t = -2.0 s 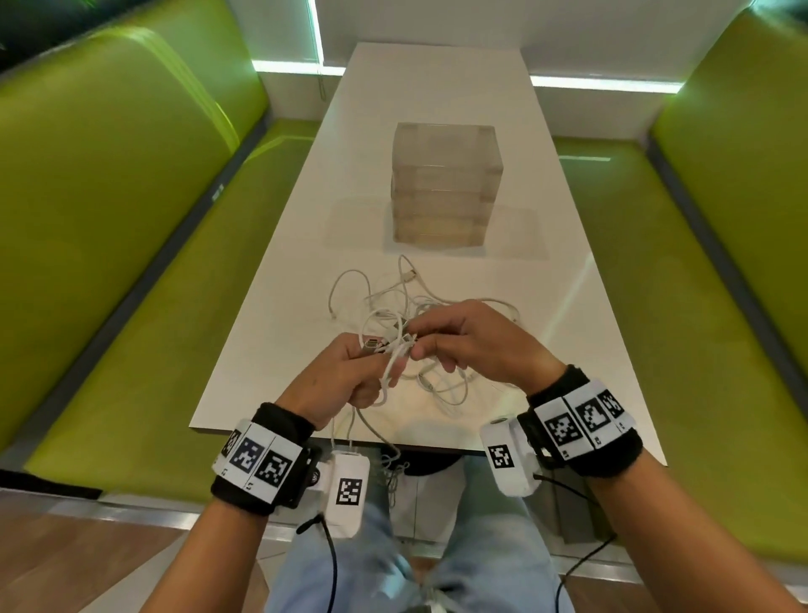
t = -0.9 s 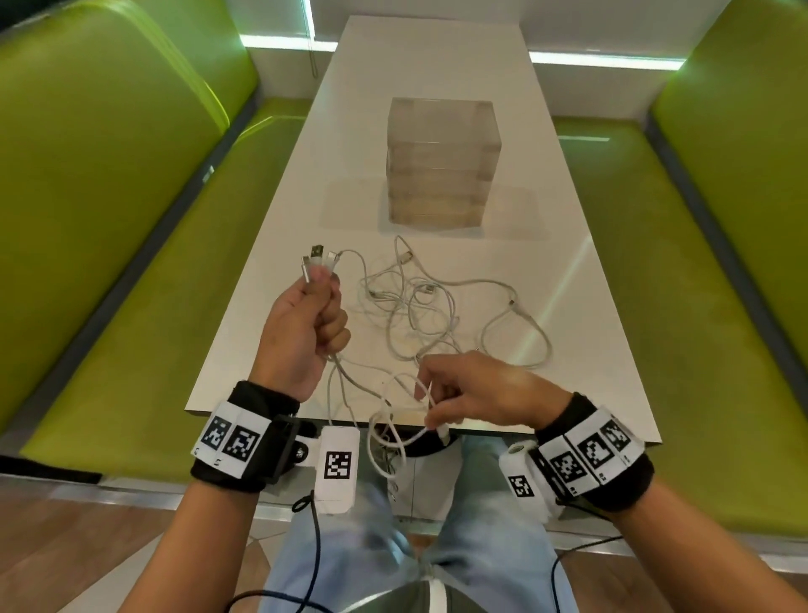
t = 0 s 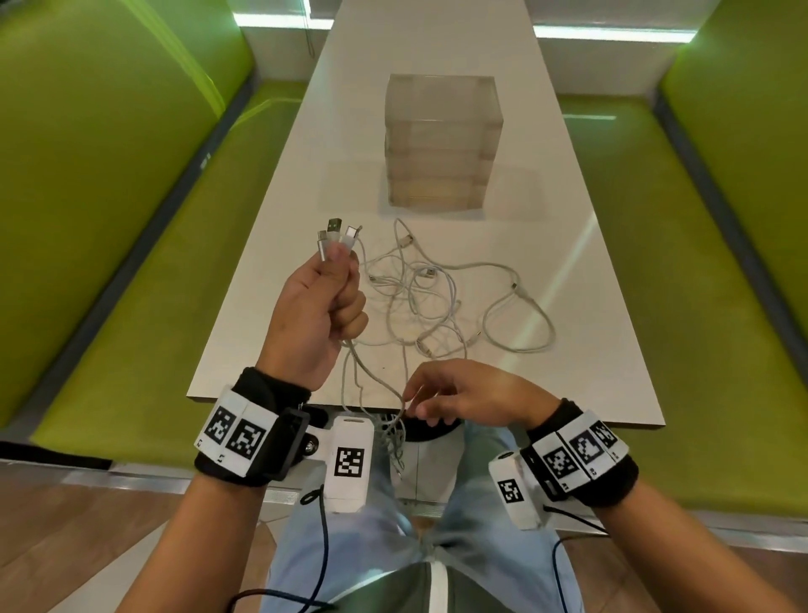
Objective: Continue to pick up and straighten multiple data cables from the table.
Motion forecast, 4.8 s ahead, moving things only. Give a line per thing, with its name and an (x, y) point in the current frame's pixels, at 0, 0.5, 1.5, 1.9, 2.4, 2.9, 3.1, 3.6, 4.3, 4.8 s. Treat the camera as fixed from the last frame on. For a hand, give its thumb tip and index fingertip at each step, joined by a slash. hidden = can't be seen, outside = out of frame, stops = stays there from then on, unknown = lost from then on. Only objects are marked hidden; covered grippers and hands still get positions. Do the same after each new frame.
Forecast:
bunch of white data cables: (356, 358) (352, 359) (380, 335) (342, 320) (378, 328) (351, 329) (379, 327) (352, 336) (328, 334) (340, 342)
left hand: (338, 243)/(348, 277) (348, 266)/(358, 287) (363, 261)/(383, 279) (299, 235)/(327, 256) (387, 254)/(398, 266) (355, 236)/(370, 243) (401, 253)/(405, 256) (367, 254)/(368, 267) (331, 250)/(335, 259) (357, 271)/(369, 286)
right hand: (415, 408)/(405, 401) (453, 356)/(447, 346) (413, 303)/(415, 324) (427, 256)/(426, 271) (403, 265)/(410, 278) (424, 271)/(423, 287) (408, 277)/(409, 292) (384, 278)/(391, 277) (451, 263)/(426, 233) (414, 277)/(404, 276)

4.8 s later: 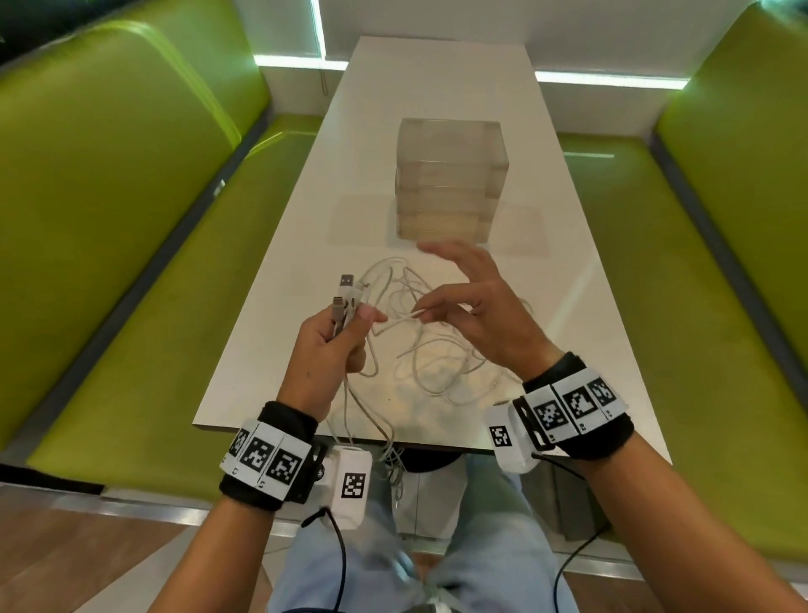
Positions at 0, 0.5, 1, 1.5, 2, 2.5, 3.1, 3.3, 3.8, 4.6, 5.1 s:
bunch of white data cables: (351, 377) (344, 376) (334, 367) (375, 384) (387, 394) (397, 370) (391, 367) (358, 355) (379, 378) (362, 378) (336, 374)
white data cable: hidden hidden (455, 358) (455, 358) (472, 362) (449, 318) (417, 333) (408, 312) (417, 321) (412, 334) (406, 403)
left hand: (370, 307)/(381, 321) (334, 285)/(348, 305) (302, 257)/(318, 282) (361, 278)/(377, 308) (374, 299)/(386, 334) (389, 286)/(417, 305) (371, 284)/(390, 312) (310, 260)/(344, 287) (414, 303)/(406, 293) (381, 284)/(384, 304) (318, 268)/(332, 299)
right hand: (425, 314)/(415, 312) (408, 381)/(398, 357) (439, 494)/(430, 475) (400, 451)/(395, 450) (492, 376)/(502, 387) (450, 308)/(454, 298) (406, 328)/(402, 322) (425, 321)/(426, 321) (416, 295)/(411, 301) (428, 306)/(412, 312) (432, 407)/(433, 408)

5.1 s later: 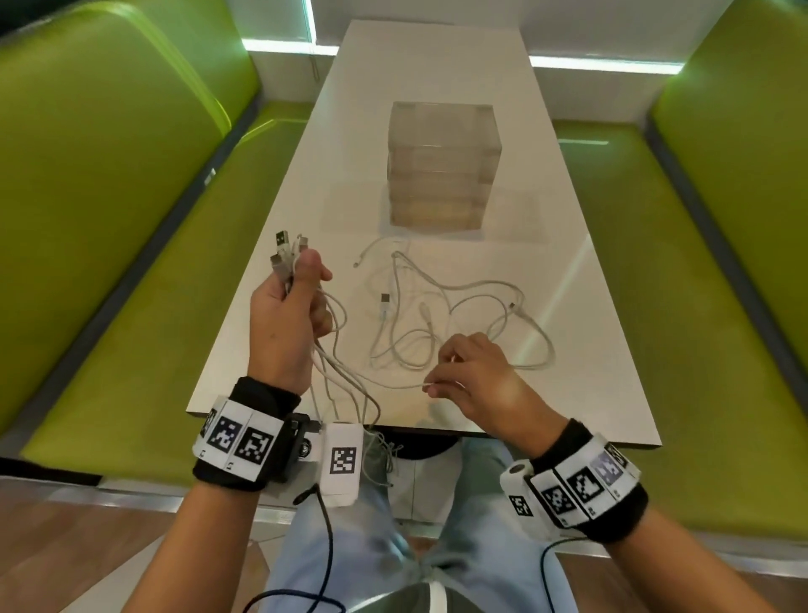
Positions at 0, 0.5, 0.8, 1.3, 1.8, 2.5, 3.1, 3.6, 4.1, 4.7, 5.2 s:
bunch of white data cables: (328, 358) (358, 386) (362, 389) (362, 380) (377, 361) (352, 384) (357, 370) (359, 369) (366, 379) (385, 375) (331, 368)
thin white data cable: (410, 322) (410, 322) (410, 322) (410, 322) (410, 322) (410, 322) (372, 351) (384, 363) (410, 318) (398, 332) (393, 341)
white data cable: (398, 386) (385, 386) (411, 398) hidden hidden hidden hidden hidden hidden hidden hidden
left hand: (308, 251)/(323, 282) (377, 292)/(383, 322) (396, 310)/(391, 322) (350, 276)/(362, 305) (338, 260)/(357, 290) (333, 315)/(335, 330) (336, 312)/(370, 312) (317, 290)/(332, 298) (359, 284)/(384, 310) (416, 320)/(419, 325) (320, 278)/(328, 293)
right hand: (424, 391)/(426, 392) (409, 409)/(408, 376) (404, 372)/(402, 376) (399, 414)/(403, 336) (388, 367)/(376, 400) (364, 357)/(369, 337) (381, 350)/(367, 350) (384, 366)/(389, 389) (423, 304)/(426, 337) (388, 329)/(410, 369) (425, 315)/(419, 339)

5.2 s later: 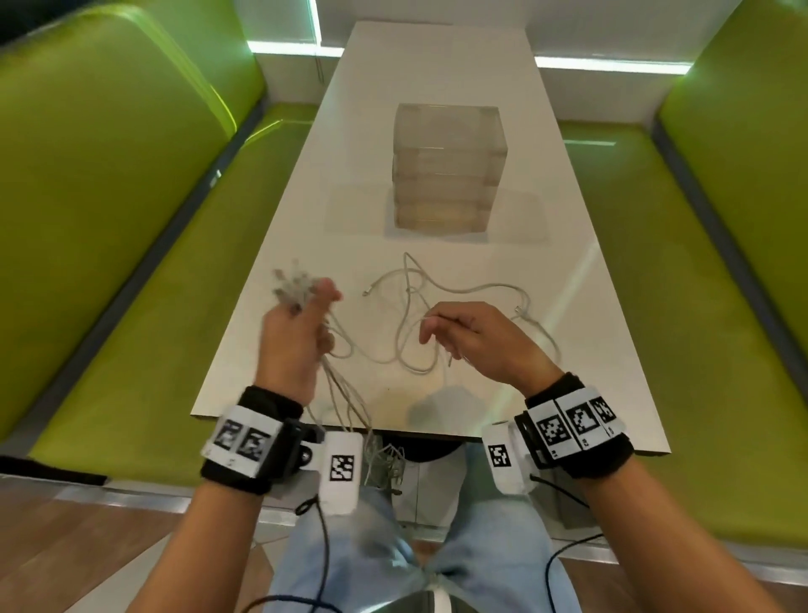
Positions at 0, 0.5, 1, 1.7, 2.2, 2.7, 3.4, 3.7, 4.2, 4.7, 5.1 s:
bunch of white data cables: (335, 373) (345, 373) (376, 381) (352, 376) (342, 361) (327, 354) (360, 374) (360, 373) (365, 379) stops
thick white data cable: (484, 287) (484, 287) (484, 287) (484, 287) (484, 287) (417, 289) (474, 291) stops
thin white data cable: (398, 348) (396, 322) (395, 336) (384, 318) (375, 287) (373, 291) (415, 373) (410, 436) (420, 415) (404, 462) hidden
left hand: (323, 281)/(331, 297) (332, 292)/(328, 305) (396, 324)/(396, 337) (368, 305)/(367, 320) (345, 288)/(346, 308) (329, 270)/(327, 289) (353, 275)/(384, 297) (352, 278)/(355, 292) (358, 285)/(363, 303) (362, 291)/(367, 302) (356, 303)/(368, 323)
right hand: (430, 319)/(423, 343) (406, 346)/(416, 353) (397, 319)/(397, 333) (408, 301)/(399, 306) (401, 304)/(398, 310) (417, 234)/(402, 231) (421, 358)/(407, 362) (417, 428)/(409, 418) (474, 373)/(459, 351) (419, 416)/(404, 414) (445, 351)/(453, 353)

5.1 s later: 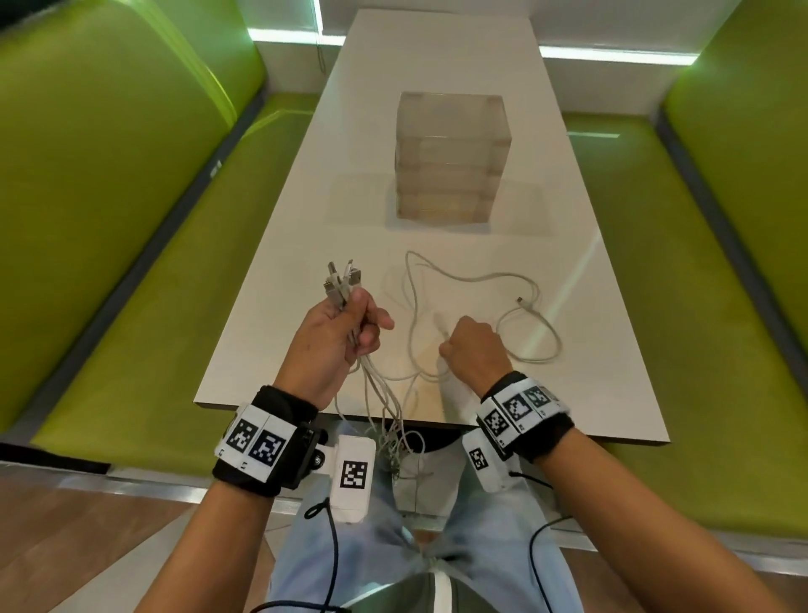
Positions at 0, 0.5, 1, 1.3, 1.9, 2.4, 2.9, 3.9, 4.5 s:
bunch of white data cables: (371, 370) (392, 360) (347, 344) (346, 356) (313, 344) (388, 364) (307, 351) (380, 370) (367, 370)
thick white data cable: (473, 279) (476, 283) (448, 301) (444, 303) (430, 331) (435, 343) (398, 317) (445, 375) (445, 353)
left hand: (359, 291)/(371, 310) (380, 290)/(413, 297) (293, 257)/(311, 273) (311, 264)/(329, 282) (237, 259)/(249, 261) (419, 319)/(416, 338) (279, 276)/(265, 286) (400, 335)/(395, 349) (375, 308)/(371, 321)
right hand: (447, 341)/(455, 343) (399, 309)/(397, 311) (437, 329)/(435, 345) (454, 313)/(446, 334) (445, 346)/(440, 366) (430, 305)/(433, 332) (450, 351)/(440, 369) (414, 364)/(401, 365) (427, 415)/(426, 418)

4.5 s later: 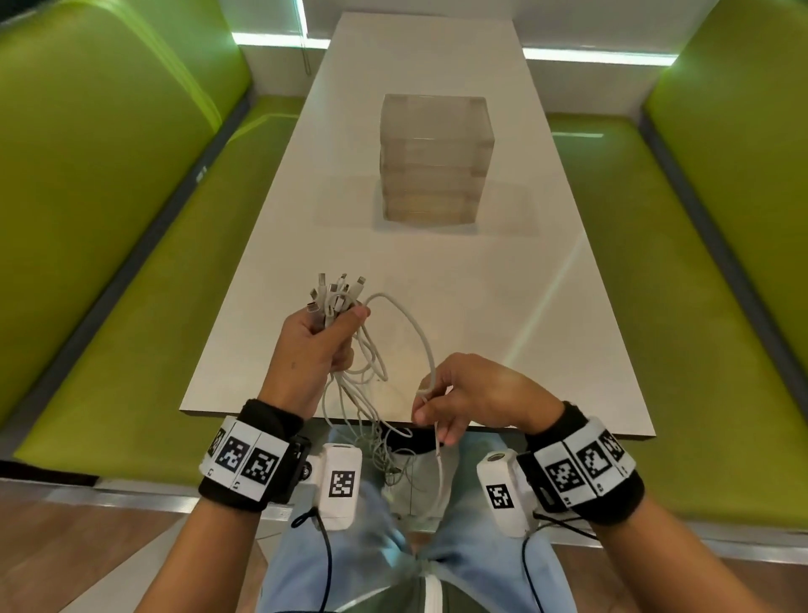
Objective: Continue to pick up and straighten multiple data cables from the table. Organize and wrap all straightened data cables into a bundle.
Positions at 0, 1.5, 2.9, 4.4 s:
bunch of white data cables: (353, 373) (352, 380) (385, 344) (417, 360)
thick white data cable: (427, 354) (396, 428) hidden hidden
left hand: (360, 311)/(356, 324) (377, 327)/(373, 326) (377, 233)/(369, 273) (442, 276)/(430, 268)
right hand: (414, 417)/(414, 419) (411, 423)/(402, 428) (361, 366)/(370, 386) (406, 333)/(396, 343)

